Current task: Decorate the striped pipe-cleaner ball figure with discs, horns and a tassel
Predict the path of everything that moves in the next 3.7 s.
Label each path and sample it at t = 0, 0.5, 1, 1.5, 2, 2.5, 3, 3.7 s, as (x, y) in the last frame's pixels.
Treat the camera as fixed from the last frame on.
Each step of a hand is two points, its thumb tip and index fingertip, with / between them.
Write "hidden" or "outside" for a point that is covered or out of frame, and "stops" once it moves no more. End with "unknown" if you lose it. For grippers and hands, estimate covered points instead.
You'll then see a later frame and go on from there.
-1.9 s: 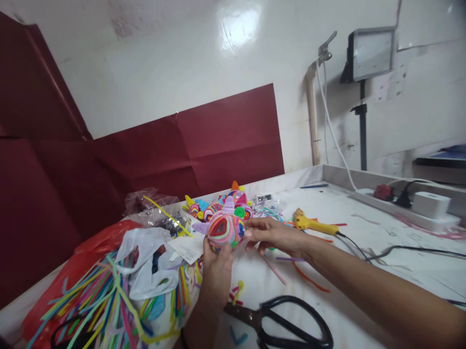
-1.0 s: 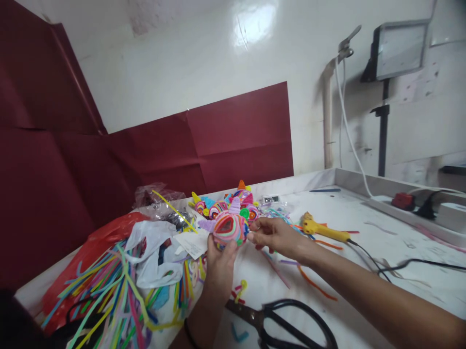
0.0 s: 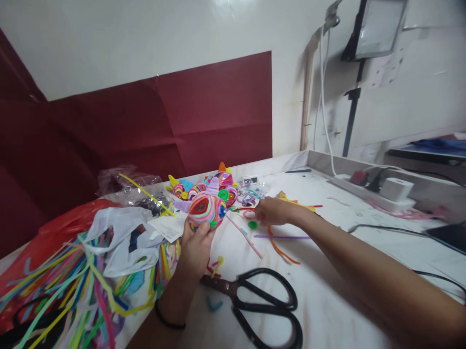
striped pipe-cleaner ball figure: (207, 209) (202, 209) (203, 208) (205, 210) (201, 211) (198, 210) (197, 201) (200, 194)
yellow hot glue gun: (288, 201) (288, 201) (288, 201) (282, 202) (277, 202) (267, 174) (288, 138) (286, 143)
dark blue pipe-cleaner piece: hidden hidden hidden hidden hidden (268, 189) (288, 150) (284, 153)
pale green pipe-cleaner piece: hidden hidden hidden hidden hidden hidden (266, 134) (256, 138)
left hand: (209, 220)/(201, 206) (207, 218)/(199, 207) (208, 217)/(199, 205) (207, 220)/(198, 207) (203, 219)/(192, 206) (202, 219)/(189, 205) (202, 211)/(187, 199) (210, 203)/(194, 196)
right hand: (267, 225)/(262, 228) (267, 214)/(264, 218) (280, 196)/(283, 191) unknown

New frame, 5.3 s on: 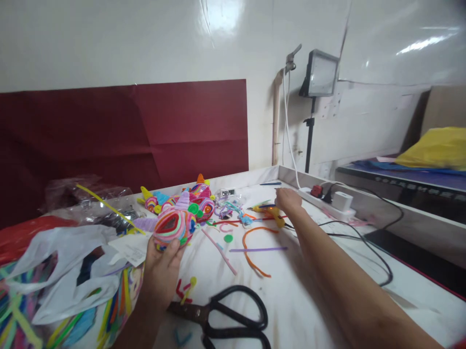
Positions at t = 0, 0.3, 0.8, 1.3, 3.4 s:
yellow hot glue gun: (272, 212) (272, 212) (272, 212) (272, 212) (260, 162)
dark blue pipe-cleaner piece: (268, 207) (266, 206) (263, 194) hidden hidden
right hand: (272, 201)/(276, 197) (269, 205)/(271, 200) (266, 202)/(267, 197) (259, 204)/(260, 201) (262, 176)/(260, 176)

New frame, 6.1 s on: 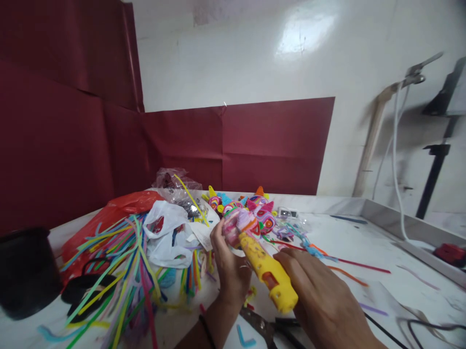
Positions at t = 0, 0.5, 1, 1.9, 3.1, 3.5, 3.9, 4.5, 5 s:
left hand: (249, 248)/(224, 223) (247, 248)/(225, 223) (245, 246)/(225, 221) stops
right hand: (290, 276)/(273, 263) (287, 275)/(271, 264) (287, 278)/(272, 267) (292, 279)/(276, 273) (293, 282)/(281, 276) (289, 286)/(278, 286) (296, 283)/(281, 276) (289, 287)/(276, 282) (294, 283)/(281, 277)

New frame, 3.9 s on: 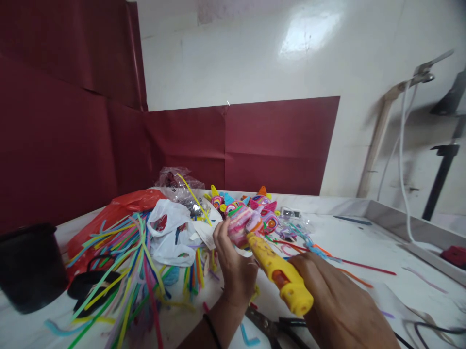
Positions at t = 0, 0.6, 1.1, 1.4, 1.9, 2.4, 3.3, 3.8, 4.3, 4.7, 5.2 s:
yellow hot glue gun: (279, 272) (273, 278) (279, 272) (274, 277) (278, 275) (274, 276) (267, 280) (307, 269) (334, 251) (343, 244) (353, 257)
left hand: (244, 243)/(229, 220) (246, 243)/(231, 221) (245, 244)/(228, 220) (247, 244)/(229, 221) (246, 243)/(227, 220) (248, 243)/(229, 220) (254, 243)/(231, 219) unknown
right hand: (301, 282)/(286, 275) (294, 286)/(281, 281) (299, 282)/(286, 276) (294, 287)/(282, 278) (296, 285)/(284, 277) (299, 284)/(281, 267) (292, 286)/(278, 278) (311, 272)/(302, 242) unknown

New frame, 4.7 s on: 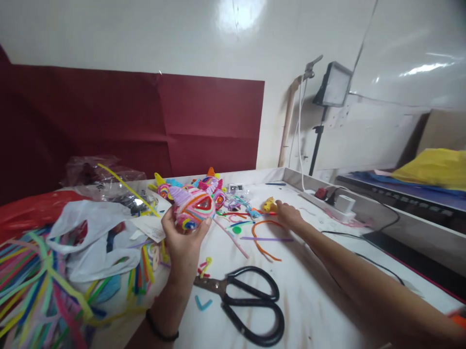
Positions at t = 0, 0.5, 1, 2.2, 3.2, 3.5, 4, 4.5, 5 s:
striped pipe-cleaner ball figure: (195, 207) (196, 210) (198, 210) (249, 191) (264, 188) (264, 188) (256, 195) stops
green pipe-cleaner disc: (237, 230) (237, 230) (237, 230) (237, 230) (241, 226) (233, 215) (224, 204) (218, 201) (220, 201)
left hand: (207, 216)/(177, 205) (208, 218)/(180, 207) (209, 219)/(181, 207) (246, 215)/(226, 194) (237, 229)/(237, 227) (233, 216)/(227, 214) (225, 210)/(220, 199) (220, 205)/(220, 195) (226, 198)/(217, 196)
right hand: (271, 213)/(274, 207) (236, 229)/(240, 227) (234, 229)/(237, 229) (261, 203)/(250, 192) (272, 198)/(263, 189) (273, 196)/(263, 190) (267, 203)/(256, 201) stops

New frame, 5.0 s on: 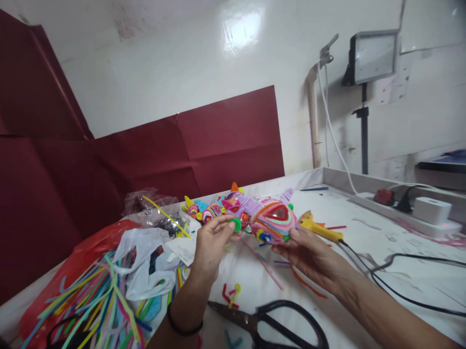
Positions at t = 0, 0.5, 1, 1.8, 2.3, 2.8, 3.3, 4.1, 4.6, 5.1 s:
striped pipe-cleaner ball figure: (274, 220) (273, 222) (273, 223) (272, 225) (272, 227) (272, 226) (271, 227) (269, 228) stops
left hand: (240, 223)/(234, 219) (236, 222)/(229, 221) (237, 222)/(230, 220) (238, 225)/(230, 220) (234, 220)/(231, 221) (234, 220)/(232, 223) (232, 222)/(229, 213) (240, 228)/(234, 227) stops
right hand: (287, 229)/(273, 222) (287, 229)/(275, 224) (287, 230)/(276, 223) (287, 231)/(273, 226) (288, 232)/(275, 225) (287, 232)/(274, 226) (286, 233)/(272, 222) (283, 235)/(271, 229) (282, 234)/(270, 229) (282, 236)/(273, 232)

